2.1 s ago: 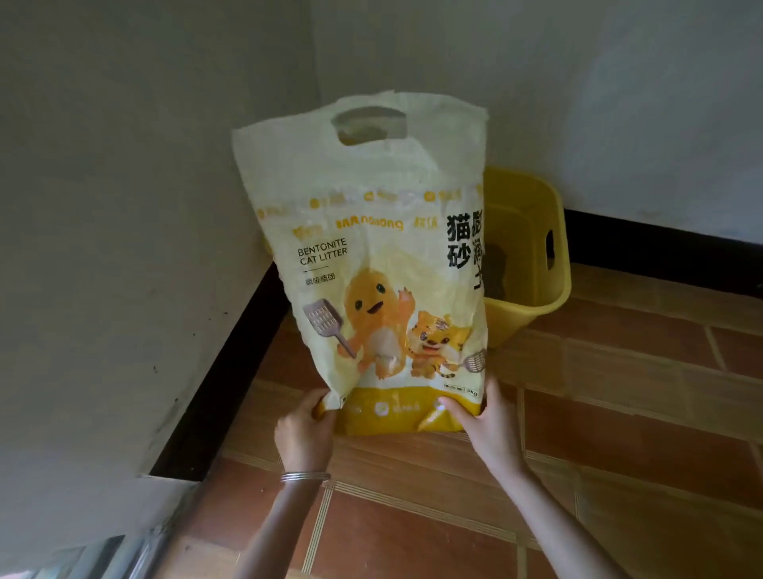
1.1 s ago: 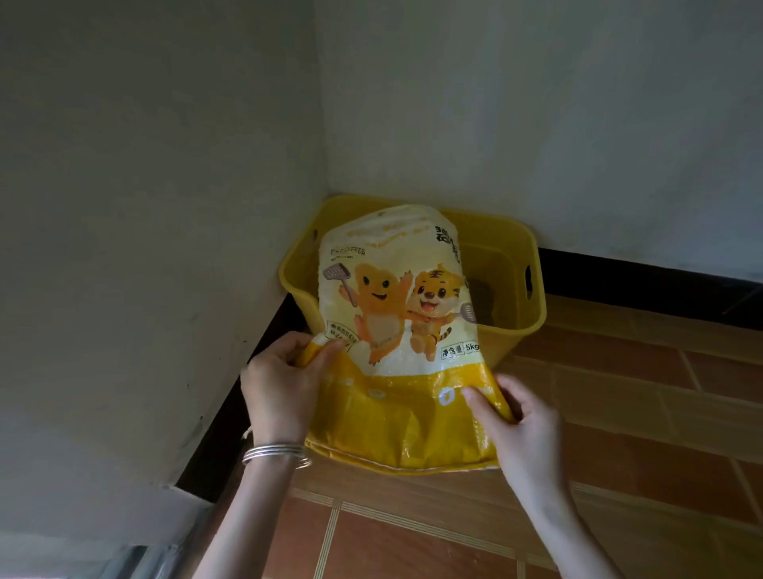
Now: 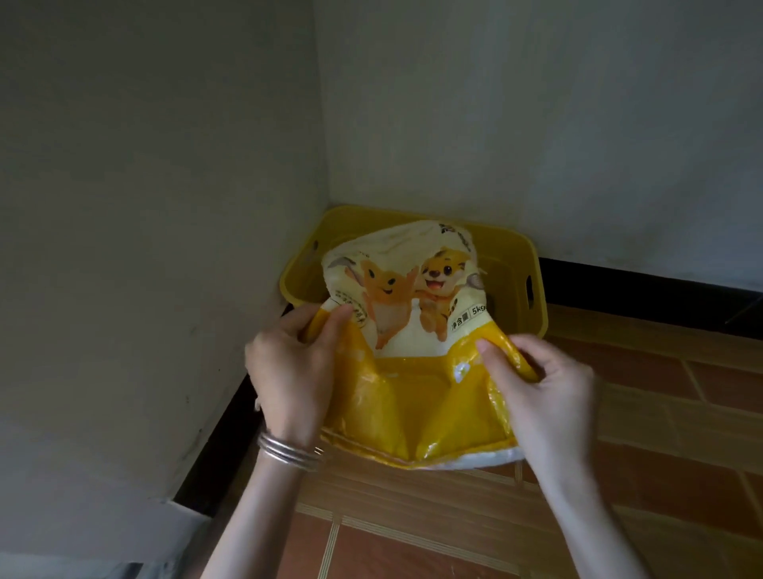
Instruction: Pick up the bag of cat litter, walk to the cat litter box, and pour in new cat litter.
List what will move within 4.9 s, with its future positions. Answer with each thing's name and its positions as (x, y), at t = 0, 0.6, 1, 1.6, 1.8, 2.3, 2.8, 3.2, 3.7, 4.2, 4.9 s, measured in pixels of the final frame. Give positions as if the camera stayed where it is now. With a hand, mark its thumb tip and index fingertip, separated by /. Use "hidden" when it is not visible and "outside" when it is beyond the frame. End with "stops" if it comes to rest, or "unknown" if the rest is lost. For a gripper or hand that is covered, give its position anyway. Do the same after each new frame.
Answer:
white and yellow cat litter bag: (408, 322) (402, 336) (399, 359) (393, 362) (391, 364) (400, 361) (400, 358) (397, 357) (395, 357) (392, 358) (402, 379)
left hand: (350, 296)/(341, 305) (359, 328)/(351, 338) (351, 398)/(343, 394) (353, 349)/(335, 338) (348, 321)/(331, 316) (338, 323)/(336, 319) (338, 308)/(334, 308) (353, 245)/(334, 243) (344, 243)/(338, 235) (307, 241)/(299, 226) (343, 235)/(343, 227)
right hand: (479, 337)/(479, 350) (469, 367)/(475, 385) (451, 446)/(457, 451) (435, 361)/(457, 330) (436, 318)/(453, 297) (462, 325)/(474, 316) (453, 321)/(470, 306) (466, 255)/(472, 232) (458, 248)/(463, 252) (504, 243)/(512, 253) (496, 274)/(494, 231)

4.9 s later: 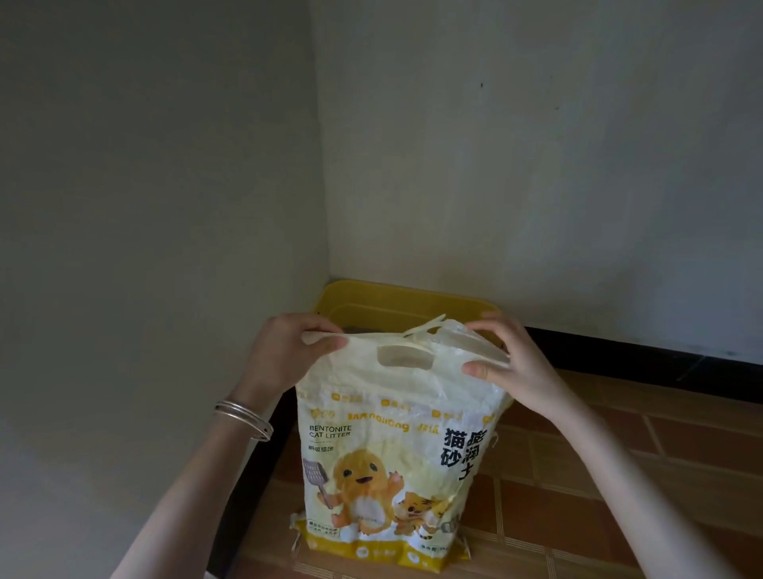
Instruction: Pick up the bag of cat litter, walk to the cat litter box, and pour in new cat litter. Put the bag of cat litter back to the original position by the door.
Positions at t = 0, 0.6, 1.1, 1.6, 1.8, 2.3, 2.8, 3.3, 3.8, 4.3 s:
white and yellow cat litter bag: (391, 454) (386, 457) (385, 444) (430, 285) hidden hidden hidden hidden hidden hidden
left hand: (346, 338)/(346, 335) (352, 356)/(353, 351) (336, 368)/(328, 362) (302, 250)/(258, 215) unknown
right hand: (460, 369)/(460, 330) (449, 361)/(451, 366) (443, 376)/(463, 386) (550, 214)/(601, 261) outside unknown

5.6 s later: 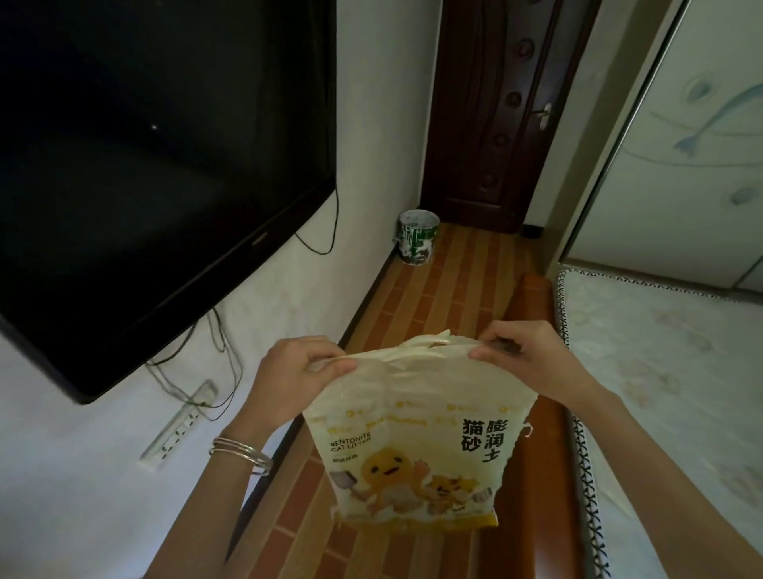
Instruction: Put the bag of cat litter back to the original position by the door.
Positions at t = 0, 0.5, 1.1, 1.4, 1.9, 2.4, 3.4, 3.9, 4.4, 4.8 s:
white and yellow cat litter bag: (417, 442) (451, 311) (455, 219) (460, 198) (488, 171) (495, 151) (489, 126) (511, 120) (518, 116) (518, 113)
left hand: (358, 360)/(353, 367) (407, 272)/(401, 282) (427, 196)/(423, 207) (436, 187)/(433, 192) (465, 155)/(461, 163) (477, 148)/(473, 150) (481, 125)/(476, 127) (502, 118)/(497, 122) (509, 117)/(505, 119) (512, 113)/(509, 116)
right hand: (472, 351)/(478, 353) (492, 270)/(493, 277) (488, 200)/(494, 205) (491, 190)/(497, 197) (510, 158)/(510, 165) (516, 144)/(516, 152) (510, 125)/(512, 133) (529, 117)/(530, 124) (534, 115)/(535, 121) (535, 115)/(537, 118)

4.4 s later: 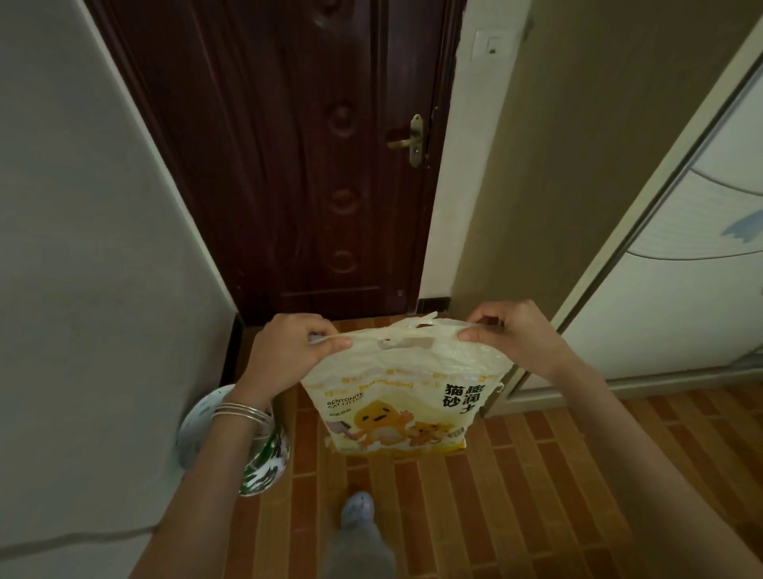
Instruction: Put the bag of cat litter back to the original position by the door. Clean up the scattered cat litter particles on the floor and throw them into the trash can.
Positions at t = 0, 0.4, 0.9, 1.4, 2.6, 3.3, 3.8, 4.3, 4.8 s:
white and yellow cat litter bag: (404, 398) (384, 288) (406, 234) (429, 219) (420, 292) (433, 230) stops
left hand: (358, 340)/(344, 348) (360, 253)/(351, 259) (383, 219)/(377, 223) (408, 212)/(402, 217) (409, 277)/(407, 279) (421, 221)/(422, 214) (446, 155)/(446, 143) (472, 170)/(481, 161) (510, 197)/(535, 197)
right hand: (458, 335)/(461, 334) (437, 254)/(442, 258) (445, 226)/(451, 228) (453, 217)/(456, 218) (438, 279)/(441, 281) (451, 221)/(460, 217) (477, 164)/(487, 147) (501, 175)/(515, 160) (521, 219)/(555, 217)

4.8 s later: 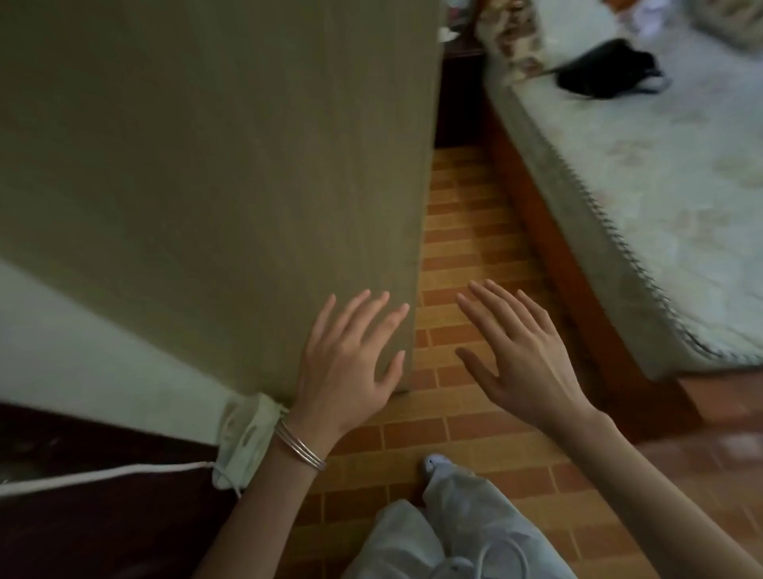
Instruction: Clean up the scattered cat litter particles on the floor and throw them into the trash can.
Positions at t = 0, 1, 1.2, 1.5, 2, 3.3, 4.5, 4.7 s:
left hand: (400, 347)/(401, 305) outside outside outside outside outside outside outside
right hand: (457, 346)/(460, 294) outside outside outside outside outside outside outside

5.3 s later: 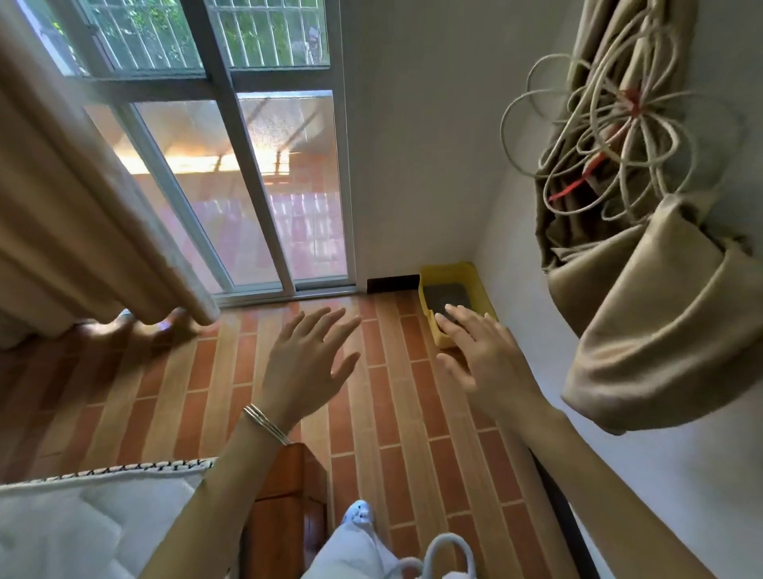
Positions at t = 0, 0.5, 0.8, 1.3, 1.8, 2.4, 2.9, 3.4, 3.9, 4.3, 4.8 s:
left hand: (356, 354)/(351, 324) (340, 283)/(340, 267) (368, 220)/(369, 209) (386, 167)/(386, 161) (384, 160)/(393, 153) (382, 207)/(387, 207) (377, 272)/(381, 269) (372, 292)/(376, 286) (362, 289)/(366, 287) (362, 292)/(366, 293) (362, 293)/(366, 293)
right hand: (440, 353)/(439, 316) (428, 290)/(432, 265) (437, 236)/(439, 224) (443, 185)/(444, 179) (435, 173)/(442, 165) (419, 224)/(423, 220) (402, 278)/(404, 269) (397, 303)/(399, 293) (379, 308)/(380, 304) (369, 305)/(370, 306) (371, 305)/(372, 307)

